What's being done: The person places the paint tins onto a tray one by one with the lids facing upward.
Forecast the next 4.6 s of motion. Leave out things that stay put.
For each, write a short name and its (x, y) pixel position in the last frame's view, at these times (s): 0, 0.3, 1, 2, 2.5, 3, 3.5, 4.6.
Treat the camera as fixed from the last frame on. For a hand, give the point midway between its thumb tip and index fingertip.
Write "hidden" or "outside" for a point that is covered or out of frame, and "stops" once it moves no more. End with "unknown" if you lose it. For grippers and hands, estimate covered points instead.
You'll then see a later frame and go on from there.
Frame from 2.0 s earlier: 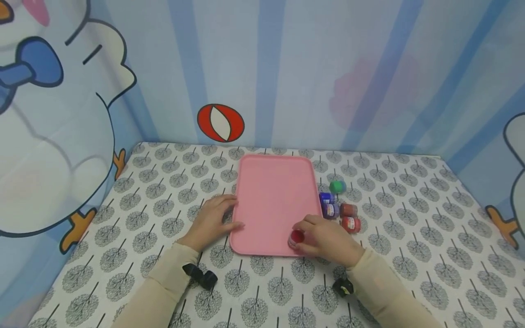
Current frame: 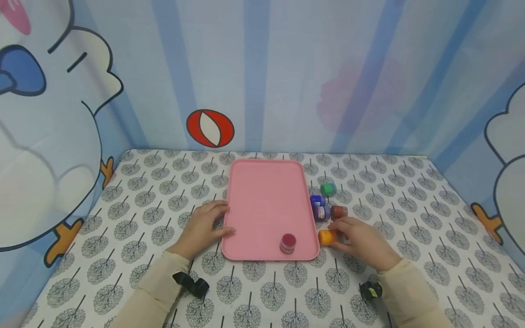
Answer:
yellow paint tin: (327, 238) (327, 238) (327, 237) (327, 230) (321, 225) (308, 225) (297, 226) (288, 227)
right hand: (323, 231) (323, 233) (323, 230) (322, 224) (315, 221) (304, 219) (295, 220) (284, 223)

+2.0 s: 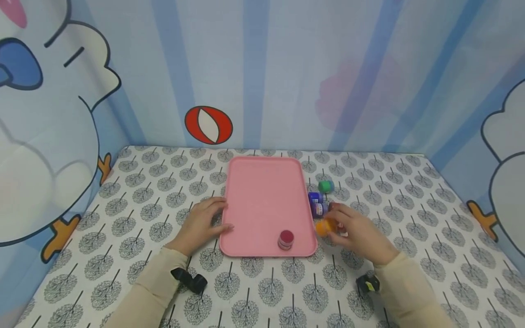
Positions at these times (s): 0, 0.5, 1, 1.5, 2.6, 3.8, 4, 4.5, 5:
yellow paint tin: (325, 227) (318, 222) (306, 222) (295, 223) (286, 224) stops
right hand: (320, 221) (313, 218) (302, 216) (293, 218) (282, 220) (290, 214) (296, 212) (303, 209) (311, 204)

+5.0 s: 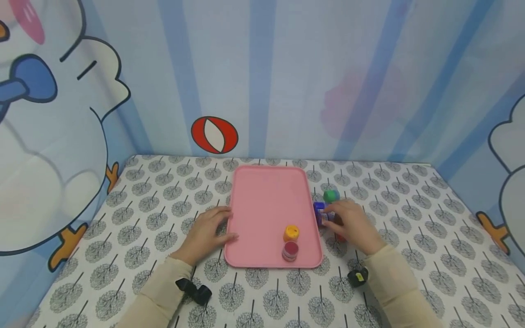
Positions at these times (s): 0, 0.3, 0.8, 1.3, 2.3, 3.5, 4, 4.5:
purple paint tin: (324, 220) (324, 220) (324, 220) (325, 220) (324, 218) (318, 217) (310, 219) (303, 220)
right hand: (317, 213) (320, 213) (321, 214) (321, 215) (319, 213) (310, 212) (303, 213) (298, 214)

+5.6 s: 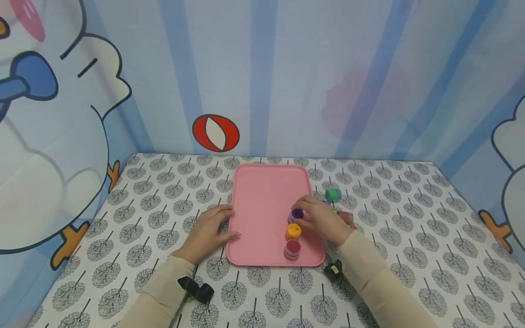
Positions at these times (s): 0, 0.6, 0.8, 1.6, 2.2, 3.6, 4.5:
right hand: (290, 212) (289, 212) (290, 212) (300, 210) (310, 209) (339, 209) (341, 213)

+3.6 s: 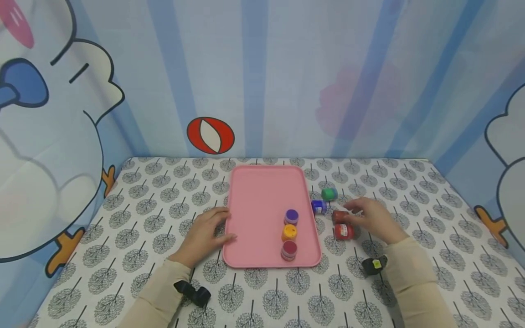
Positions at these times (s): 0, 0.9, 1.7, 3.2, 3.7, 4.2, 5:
brown paint tin: (340, 217) (340, 217) (341, 216) (323, 225) (315, 239) (312, 249) (311, 250)
right hand: (335, 209) (337, 213) (335, 210) (315, 220) (308, 231) (305, 241) (306, 240)

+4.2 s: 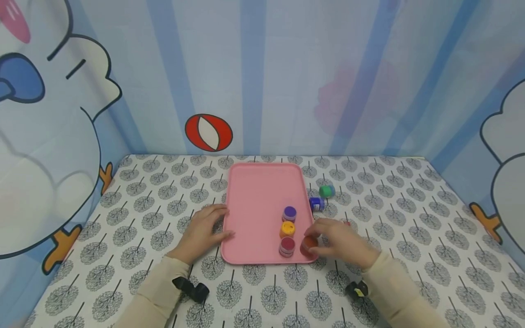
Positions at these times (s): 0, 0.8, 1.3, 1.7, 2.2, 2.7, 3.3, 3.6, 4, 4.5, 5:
bright red paint tin: (345, 225) (345, 225) (345, 225) (345, 225) (343, 228) (342, 227) (341, 227) (341, 226) (339, 224) (336, 220) (327, 220)
right hand: (303, 238) (304, 237) (315, 226) (326, 219) (334, 219) (337, 225) (336, 225) (335, 223) (333, 220) (328, 214) (318, 215)

